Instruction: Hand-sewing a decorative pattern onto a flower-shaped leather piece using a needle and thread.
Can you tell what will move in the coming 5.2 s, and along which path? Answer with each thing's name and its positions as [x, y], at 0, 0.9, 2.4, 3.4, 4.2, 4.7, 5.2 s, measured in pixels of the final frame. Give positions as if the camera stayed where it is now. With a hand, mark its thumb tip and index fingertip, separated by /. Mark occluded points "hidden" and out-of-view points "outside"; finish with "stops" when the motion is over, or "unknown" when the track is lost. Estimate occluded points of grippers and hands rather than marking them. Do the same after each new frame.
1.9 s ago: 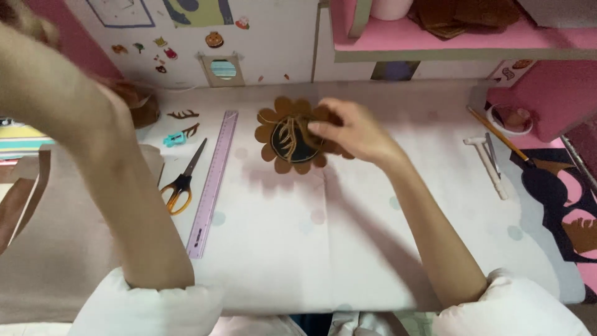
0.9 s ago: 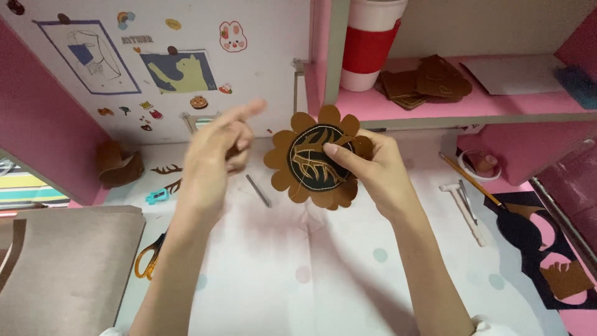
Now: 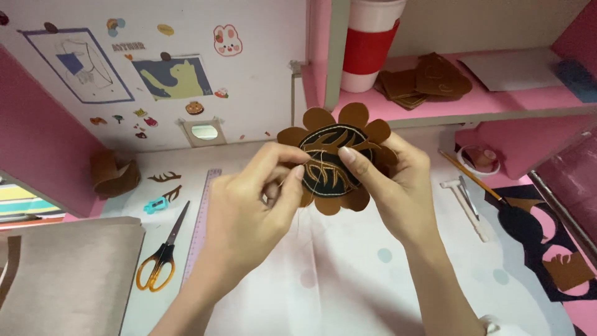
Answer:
brown leather flower with black center and antler pattern: [336, 160] [321, 160] [321, 161] [341, 159] [322, 183] [328, 190] [328, 182]
left hand: [296, 174]/[304, 166] [293, 186]/[302, 180] [298, 178]/[298, 183] [301, 189]/[315, 181] [317, 196]/[307, 191] [318, 191]/[330, 179] [311, 186]/[322, 174]
right hand: [345, 150]/[344, 146] [351, 178]/[330, 153] [335, 164]/[334, 158] [365, 198]/[352, 199] [364, 223]/[348, 218] [355, 212]/[358, 204] [347, 197]/[352, 196]

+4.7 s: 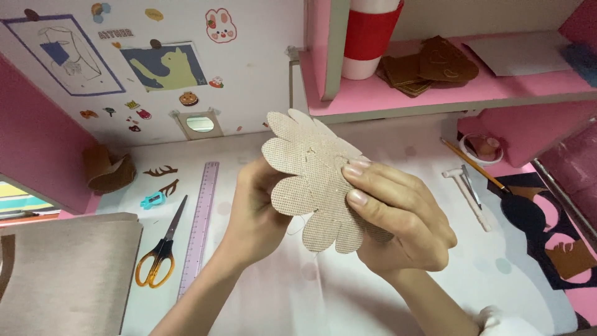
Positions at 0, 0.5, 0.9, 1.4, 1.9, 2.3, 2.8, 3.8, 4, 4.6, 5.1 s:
brown leather flower with black center and antler pattern: [325, 182] [324, 174] [320, 170] [325, 169] [327, 173] [326, 174] [327, 171] [329, 162] [336, 158] [349, 154] [351, 153]
left hand: [314, 183]/[327, 171] [307, 178]/[318, 165] [306, 176]/[316, 160] [314, 189]/[314, 173] [322, 192]/[316, 193] [323, 198]/[313, 197] [321, 196]/[314, 193] [308, 191]/[319, 176] [310, 190]/[321, 184] [321, 189]/[327, 164] [320, 190]/[322, 170]
right hand: [353, 206]/[356, 197] [345, 190]/[350, 188] [355, 182]/[345, 186] [359, 203]/[345, 201] [359, 207]/[352, 215] [365, 210]/[354, 218] [365, 208]/[353, 216] [353, 200]/[347, 208] [354, 195]/[348, 205] [354, 196]/[346, 204] [348, 210]/[354, 217]

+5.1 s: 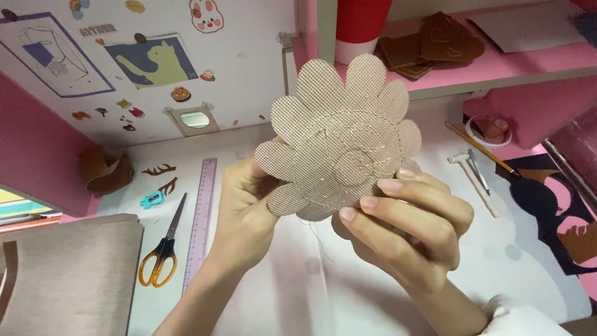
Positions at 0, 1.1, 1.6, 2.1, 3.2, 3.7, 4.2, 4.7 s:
brown leather flower with black center and antler pattern: [341, 147] [328, 154] [323, 156] [333, 145] [327, 141] [322, 139] [323, 143] [308, 167]
left hand: [311, 187]/[312, 165] [303, 181]/[310, 166] [301, 178]/[311, 171] [306, 163]/[322, 150] [298, 155]/[306, 155] [300, 159]/[306, 157] [295, 157]/[303, 158] [312, 177]/[305, 172]
right hand: [339, 208]/[346, 215] [341, 224]/[353, 212] [344, 218]/[357, 211] [352, 161]/[379, 157] [344, 153]/[350, 137] [341, 151]/[348, 140] [341, 152]/[350, 146] [355, 177]/[327, 170]

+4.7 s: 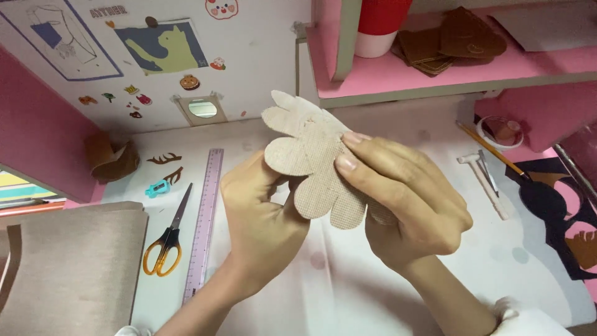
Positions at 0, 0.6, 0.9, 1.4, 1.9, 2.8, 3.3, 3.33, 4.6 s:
brown leather flower with black center and antler pattern: [325, 159] [338, 150] [315, 154] [329, 144] [322, 154] [369, 134] [393, 142] stops
sewing needle with gold thread: hidden hidden hidden hidden hidden [112, 77] [329, 136] [336, 142] [361, 147]
left hand: [327, 169]/[320, 164] [322, 178]/[313, 173] [327, 171]/[318, 147] [293, 143]/[300, 158] [309, 147]/[306, 155] [92, 83]/[108, 74] [307, 137]/[319, 135] [315, 143]/[324, 140] [331, 160]/[354, 147]
right hand: [375, 170]/[345, 162] [393, 189]/[362, 175] [357, 181]/[329, 164] [346, 138]/[347, 134] [333, 144]/[335, 148] [375, 117]/[377, 140] [387, 113]/[341, 135] [383, 118]/[340, 135] [365, 128]/[347, 133]

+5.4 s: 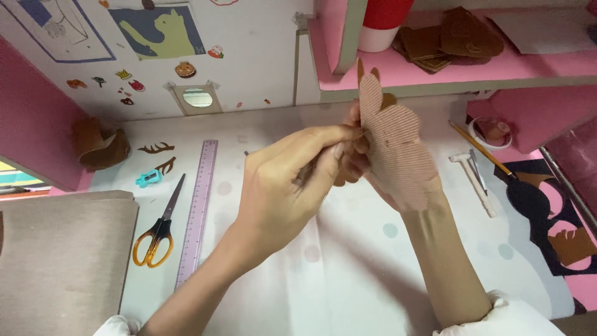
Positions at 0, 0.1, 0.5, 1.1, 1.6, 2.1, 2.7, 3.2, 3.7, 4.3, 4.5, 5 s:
brown leather flower with black center and antler pattern: [388, 140] [383, 134] [366, 134] [360, 131] [365, 132] [359, 132] [345, 131] [335, 127] [405, 97] [345, 140] [340, 141] [432, 73]
left hand: [336, 145]/[355, 140] [330, 141]/[354, 138] [320, 141]/[340, 144] [320, 136]/[350, 136] [326, 135]/[355, 139] [318, 143]/[341, 134] [338, 125]/[337, 123] [339, 167]/[335, 175] [268, 105]/[275, 91] [307, 147]/[313, 147] [307, 150]/[301, 144] [273, 138]/[304, 128]
right hand: [379, 112]/[351, 128] [368, 111]/[354, 129] [367, 117]/[371, 119] [367, 126]/[362, 153] [369, 132]/[363, 144] [358, 126]/[354, 127] [343, 126]/[350, 130] [339, 124]/[338, 119] [411, 88]/[406, 94] [353, 122]/[353, 143] [354, 124]/[351, 142] [440, 66]/[443, 64]

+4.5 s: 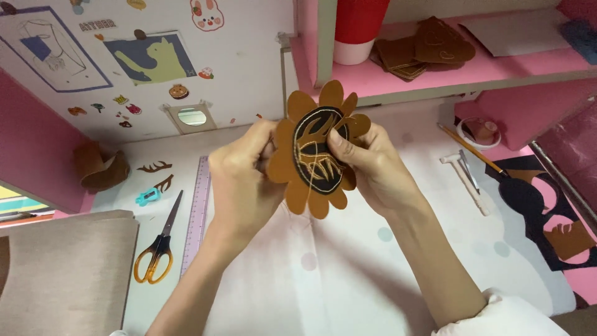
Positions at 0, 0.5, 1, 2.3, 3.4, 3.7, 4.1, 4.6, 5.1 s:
brown leather flower with black center and antler pattern: [318, 150] [401, 82] [426, 81] [316, 140] [312, 134] [325, 135] [327, 140] [330, 142] [324, 134]
sewing needle with gold thread: hidden hidden [240, 127] hidden [304, 135] [311, 137] [311, 147] [313, 147] [311, 139]
left hand: [289, 161]/[281, 155] [257, 151]/[287, 140] [232, 130]/[264, 120] [292, 156]/[301, 159] [293, 147]/[304, 143] [299, 141]/[313, 143] [299, 149]/[316, 150] [306, 152]/[312, 159] [303, 146]/[304, 155]
right hand: [329, 134]/[329, 151] [407, 75]/[410, 73] [438, 71]/[446, 101] [355, 169]/[323, 133] [325, 134]/[334, 146] [346, 128]/[344, 126] [319, 143]/[339, 136] [318, 144]/[345, 133] [346, 136]/[345, 126]

